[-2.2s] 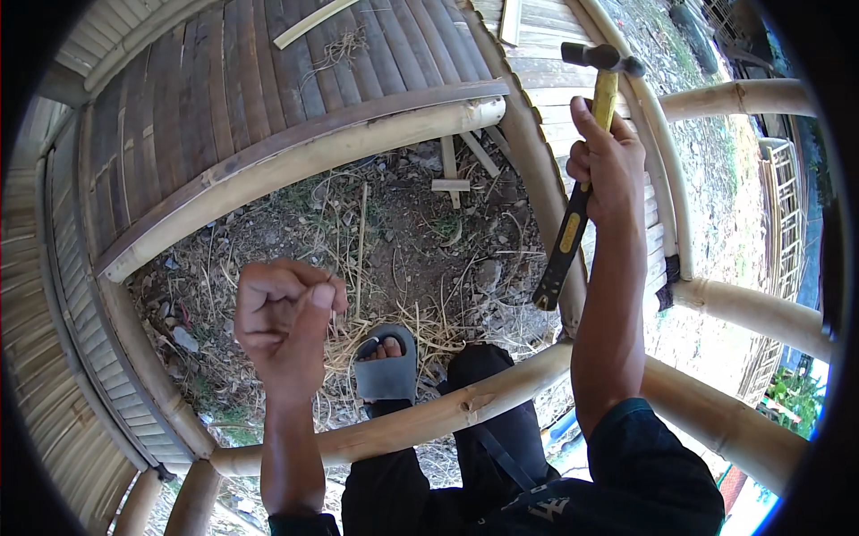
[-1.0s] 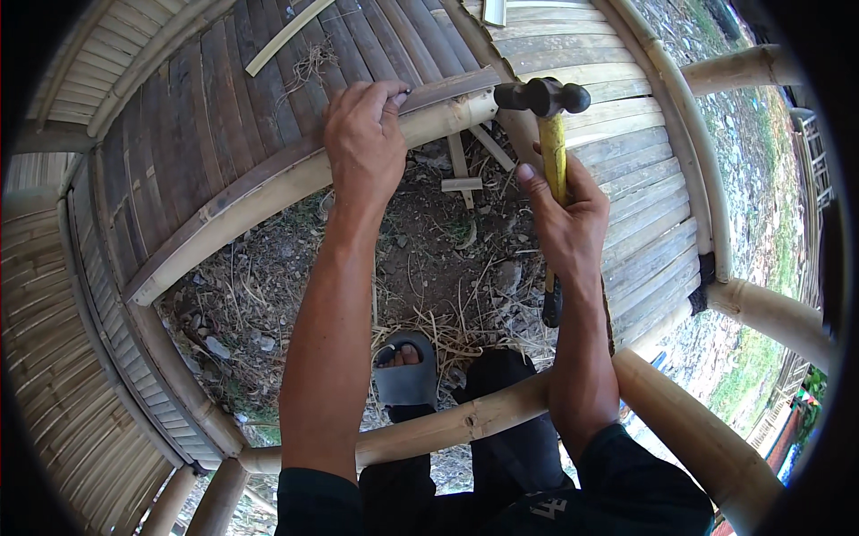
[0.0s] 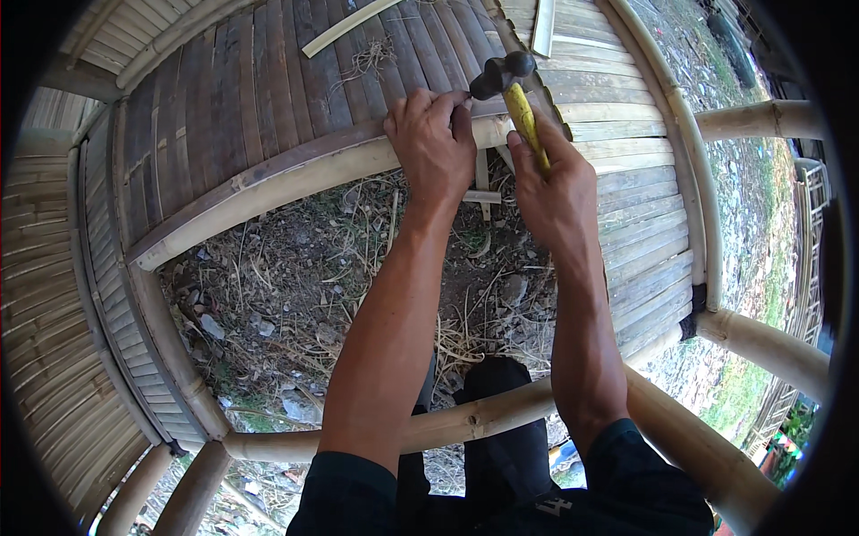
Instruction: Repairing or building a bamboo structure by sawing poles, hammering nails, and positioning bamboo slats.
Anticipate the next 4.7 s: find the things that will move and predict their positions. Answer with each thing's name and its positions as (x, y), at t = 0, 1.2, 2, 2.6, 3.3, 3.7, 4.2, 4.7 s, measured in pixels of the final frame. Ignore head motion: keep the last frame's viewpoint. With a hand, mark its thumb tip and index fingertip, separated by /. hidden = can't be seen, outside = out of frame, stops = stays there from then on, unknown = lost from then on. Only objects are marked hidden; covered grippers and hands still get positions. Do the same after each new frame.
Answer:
ball-peen hammer with yellow and black handle: (525, 123) (503, 88) (539, 119) (537, 87) (581, 196) (547, 212) (528, 223) (528, 215)
left hand: (468, 100)/(464, 93) (475, 98)/(468, 93) (456, 117)/(447, 93) (455, 116)/(447, 94) (458, 161)/(448, 121) outside outside (191, 453)/(193, 440)
right hand: (517, 133)/(531, 105) (516, 117)/(506, 65) (538, 143)/(538, 92) (539, 119)/(534, 56) (558, 192)/(573, 142) (537, 228)/(556, 192) (515, 229)/(538, 196) (516, 226)/(539, 192)

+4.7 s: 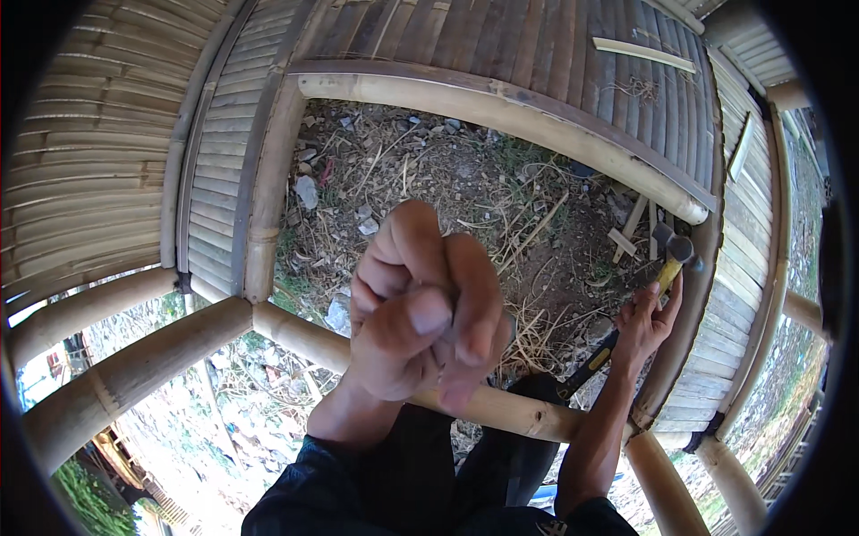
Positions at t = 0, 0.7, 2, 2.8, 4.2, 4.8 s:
ball-peen hammer with yellow and black handle: (664, 279) (628, 272) (307, 46) (328, 36) (294, 52) (331, 39)
left hand: (429, 310)/(429, 293) (287, 57)/(284, 51) (303, 60)/(277, 57) (368, 79)/(357, 51) (386, 89)/(351, 55) (370, 80)/(356, 57)
right hand: (656, 281)/(678, 268) (617, 279)/(639, 256) (331, 62)/(306, 33) (328, 46)/(317, 13) (313, 68)/(298, 36) (343, 68)/(325, 26)

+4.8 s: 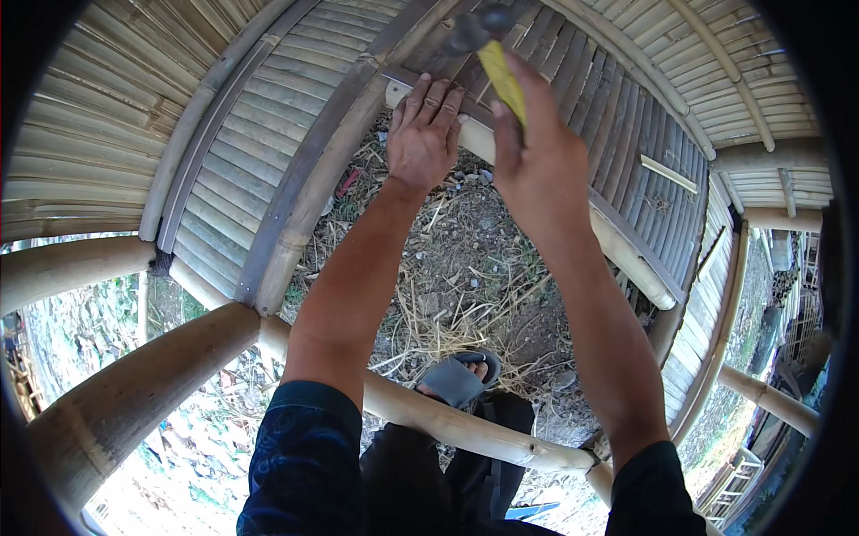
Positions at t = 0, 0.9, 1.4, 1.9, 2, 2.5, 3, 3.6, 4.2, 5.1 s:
ball-peen hammer with yellow and black handle: (505, 83) (604, 358) (620, 365) (616, 362) (616, 362) (618, 362) (617, 361) (615, 362) (606, 360) (602, 362)
left hand: (460, 115)/(456, 86) (509, 141)/(503, 103) (511, 284)/(506, 275) (494, 317)/(502, 312) (495, 315)/(501, 311) (500, 311)/(506, 306) (512, 299)/(514, 290) (520, 246)/(522, 228) (475, 154)/(475, 140) (497, 110)/(498, 102)
right hand: (499, 116)/(508, 68) (596, 358)/(611, 352) (617, 357)/(624, 358) (609, 356)/(616, 356) (610, 356)/(616, 356) (611, 356)/(616, 356) (612, 356)/(616, 357) (609, 355)/(614, 355) (599, 356)/(607, 356) (594, 357)/(602, 357)

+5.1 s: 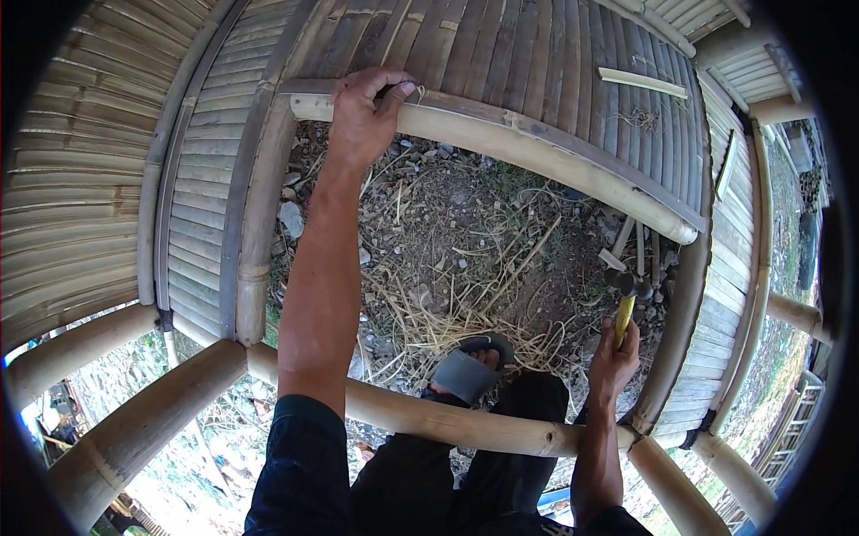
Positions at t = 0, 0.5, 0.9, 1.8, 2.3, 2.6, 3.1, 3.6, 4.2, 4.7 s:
ball-peen hammer with yellow and black handle: (623, 323) (600, 227) (508, 114) (487, 84) (496, 90) (468, 89) (470, 79) (463, 79) (586, 320) (586, 309)
left hand: (406, 82)/(405, 74) (410, 83)/(406, 75) (414, 88)/(410, 80) (391, 89)/(399, 71) (382, 86)/(396, 67) (383, 89)/(398, 71) (378, 95)/(396, 75) (380, 98)/(395, 76) (415, 107)/(415, 70) (568, 144)/(574, 116)
right hand: (612, 319)/(622, 316) (593, 238)/(616, 195) (507, 125)/(509, 67) (492, 110)/(477, 58) (482, 105)/(482, 59) (457, 99)/(447, 50) (461, 100)/(449, 45) (461, 112)/(437, 63) (579, 322)/(592, 291) (583, 322)/(594, 297)

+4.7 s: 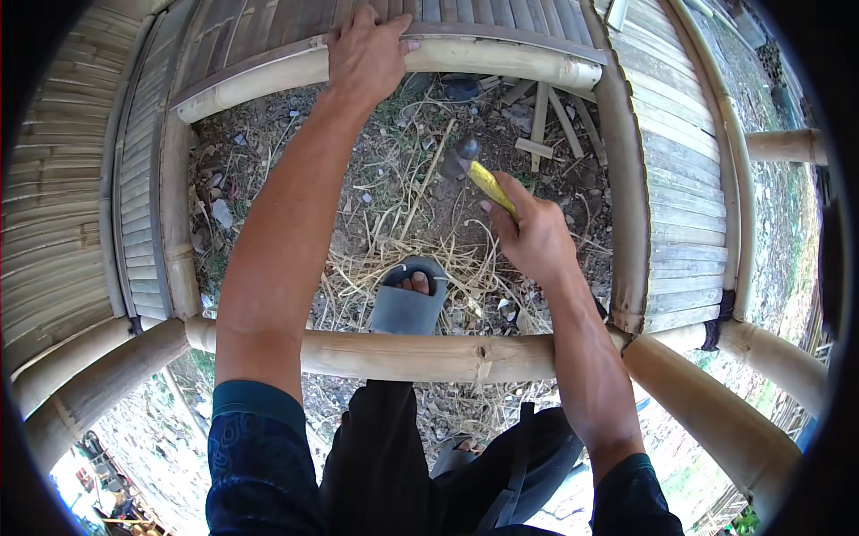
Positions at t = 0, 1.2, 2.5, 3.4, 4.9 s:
ball-peen hammer with yellow and black handle: (491, 189) (489, 187) (471, 207) (463, 255) (479, 250)
left hand: (400, 37)/(399, 12) (308, 60)/(272, 33) (515, 45)/(514, 18) (332, 151)/(321, 148) (287, 292)/(287, 286)
right hand: (493, 205)/(495, 173) (488, 201)/(493, 179) (478, 226)/(482, 215) (472, 264)/(474, 263) (505, 239)/(501, 235)

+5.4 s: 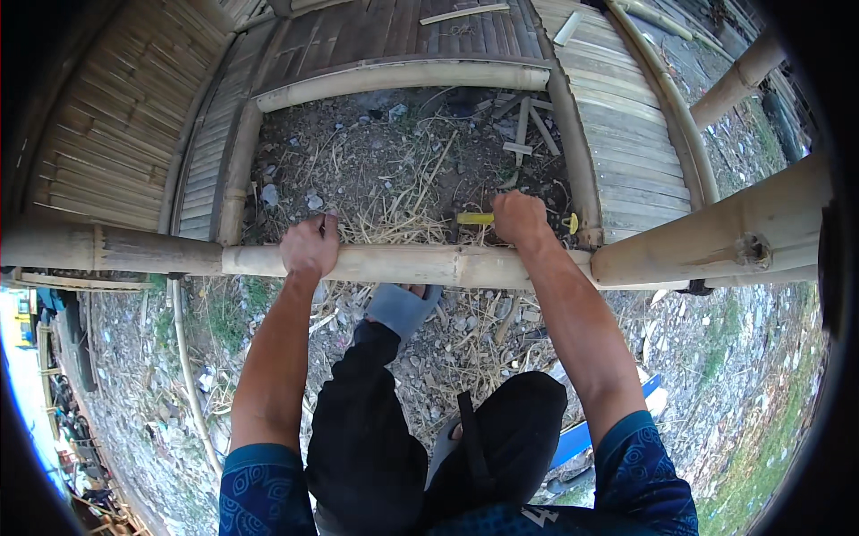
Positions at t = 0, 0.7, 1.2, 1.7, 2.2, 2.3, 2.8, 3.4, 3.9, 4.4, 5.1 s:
left hand: (333, 208)/(325, 221) (352, 224)/(338, 239) (353, 216)/(343, 227) (361, 248)/(341, 224) (356, 257)/(342, 233) (358, 256)/(343, 233) (358, 256)/(343, 234) (357, 256)/(342, 236) (355, 257)/(341, 235) (333, 253)/(327, 234) (347, 251)/(339, 231)
right hand: (500, 210)/(499, 206) (514, 208)/(523, 221) (518, 202)/(532, 220) (516, 202)/(534, 219) (518, 201)/(531, 214) (521, 202)/(533, 215) (521, 202)/(534, 215) (521, 201)/(533, 214) (520, 201)/(532, 213) (506, 195)/(515, 206) (521, 204)/(528, 214)

